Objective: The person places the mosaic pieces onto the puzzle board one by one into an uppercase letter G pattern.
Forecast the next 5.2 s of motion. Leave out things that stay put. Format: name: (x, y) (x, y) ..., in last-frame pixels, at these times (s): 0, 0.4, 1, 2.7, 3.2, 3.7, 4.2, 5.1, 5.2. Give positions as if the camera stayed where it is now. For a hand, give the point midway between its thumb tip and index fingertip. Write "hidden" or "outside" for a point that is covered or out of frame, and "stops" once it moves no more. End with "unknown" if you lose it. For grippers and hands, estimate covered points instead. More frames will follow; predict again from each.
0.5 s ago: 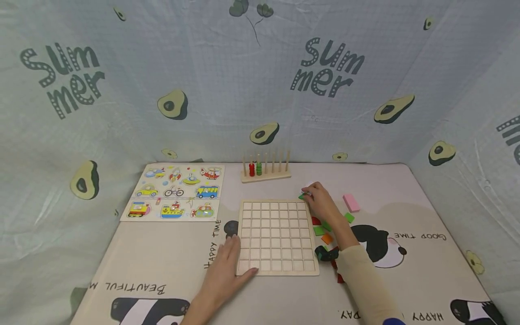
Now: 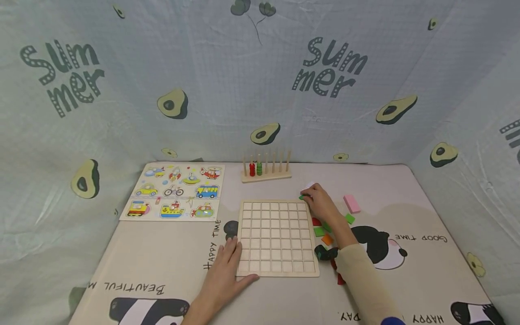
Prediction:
dark green quarter-circle tile: (301, 198) (302, 197) (301, 192) (262, 210) (257, 214) stops
right hand: (299, 195) (299, 195) (297, 192) (258, 207) (253, 212) (252, 213) (253, 211) (281, 207) (286, 207)

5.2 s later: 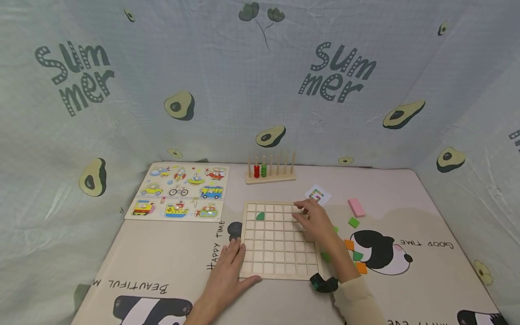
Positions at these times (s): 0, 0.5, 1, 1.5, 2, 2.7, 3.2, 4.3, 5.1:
light green square tile: (335, 229) (334, 229) (333, 229) (333, 228) (333, 227) (322, 216) (305, 212) (275, 215) (268, 217)
right hand: (290, 210) (310, 213) (322, 220) (327, 226) (326, 227) (320, 216) (302, 211) (272, 214) (266, 215)

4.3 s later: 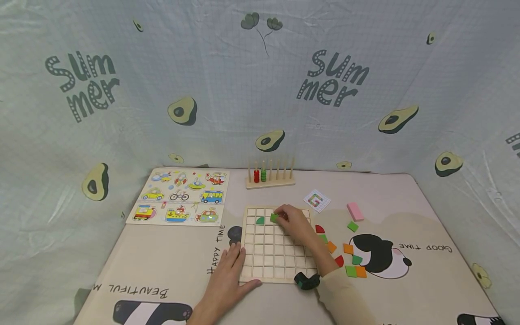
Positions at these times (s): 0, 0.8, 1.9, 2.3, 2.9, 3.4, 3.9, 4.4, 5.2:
orange square tile: (331, 246) (331, 246) (331, 246) (331, 246) (331, 245) (331, 244) (332, 244) (333, 237) (303, 217)
right hand: (272, 217) (266, 218) (278, 216) (294, 216) (317, 226) (323, 241) (324, 245) (324, 237) (298, 217)

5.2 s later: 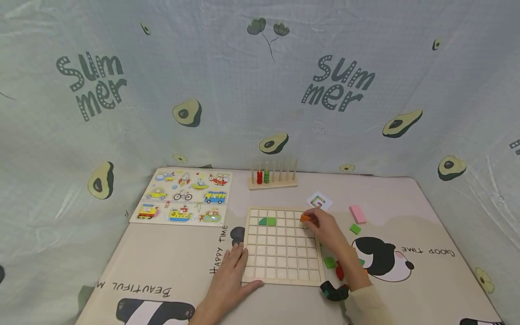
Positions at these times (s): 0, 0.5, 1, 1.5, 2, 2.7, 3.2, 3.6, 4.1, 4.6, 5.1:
orange square tile: (306, 218) (290, 218) (281, 222) stops
dark green quarter-circle tile: (362, 263) (362, 263) (362, 263) (362, 263) (362, 263) hidden hidden hidden (360, 261) (360, 261) (356, 250)
right hand: (301, 219) (286, 218) (278, 220) (277, 220) (282, 220) (307, 226) (325, 236) (342, 246) (353, 259) (355, 263) (348, 251)

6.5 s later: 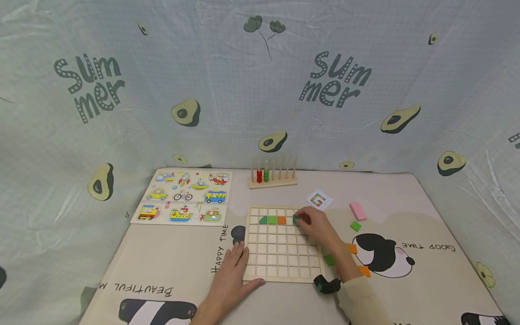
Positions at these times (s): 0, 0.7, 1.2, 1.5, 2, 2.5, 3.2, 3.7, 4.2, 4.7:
light green square tile: (356, 226) (356, 226) (356, 226) (356, 226) (356, 226) (356, 225) (356, 224) (356, 225) (354, 224) (334, 216)
right hand: (293, 219) (285, 221) (285, 221) (287, 218) (303, 216) (326, 216) (348, 221) (351, 225) (349, 224) (333, 217)

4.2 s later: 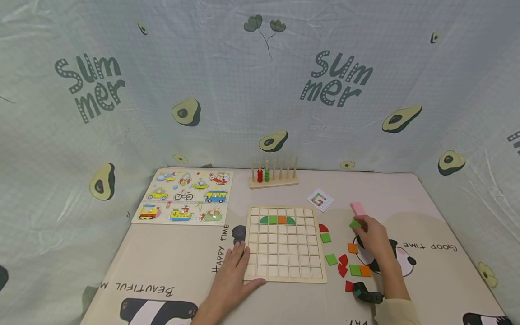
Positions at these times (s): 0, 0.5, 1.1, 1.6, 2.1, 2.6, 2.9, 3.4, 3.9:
light green square tile: (355, 224) (335, 216) (307, 214) (284, 216) (269, 224) (263, 227) stops
right hand: (350, 223) (333, 216) (305, 214) (282, 216) (267, 223) (261, 225) (261, 227) (265, 226) (279, 226)

